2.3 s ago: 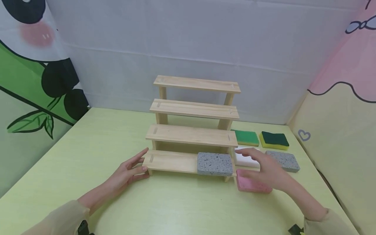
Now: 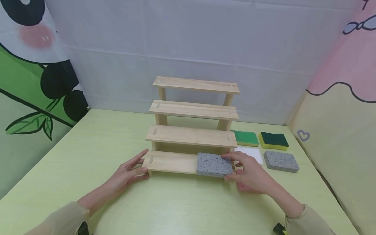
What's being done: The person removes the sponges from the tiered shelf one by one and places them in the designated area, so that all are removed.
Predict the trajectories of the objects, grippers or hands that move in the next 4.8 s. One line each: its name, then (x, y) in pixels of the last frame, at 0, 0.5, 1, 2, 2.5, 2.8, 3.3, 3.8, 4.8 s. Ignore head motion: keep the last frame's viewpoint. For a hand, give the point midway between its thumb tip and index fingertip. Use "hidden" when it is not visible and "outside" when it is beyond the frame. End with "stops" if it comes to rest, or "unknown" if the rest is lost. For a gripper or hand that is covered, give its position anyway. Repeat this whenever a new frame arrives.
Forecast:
gray speckled sponge: (214, 164) (224, 167) (238, 166) (265, 166) (275, 169) (281, 169) (289, 174) (291, 180) hidden
right hand: (217, 166) (227, 168) (241, 169) (268, 168) (279, 170) (284, 171) (291, 174) (293, 180) unknown

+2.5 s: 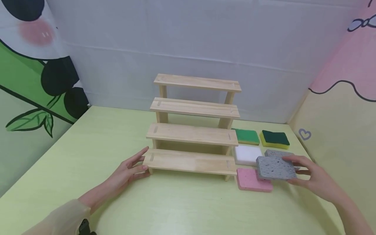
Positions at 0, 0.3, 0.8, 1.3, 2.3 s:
gray speckled sponge: (276, 168) (282, 168) (290, 173) (292, 179) hidden
right hand: (280, 169) (285, 170) (291, 173) (294, 179) unknown

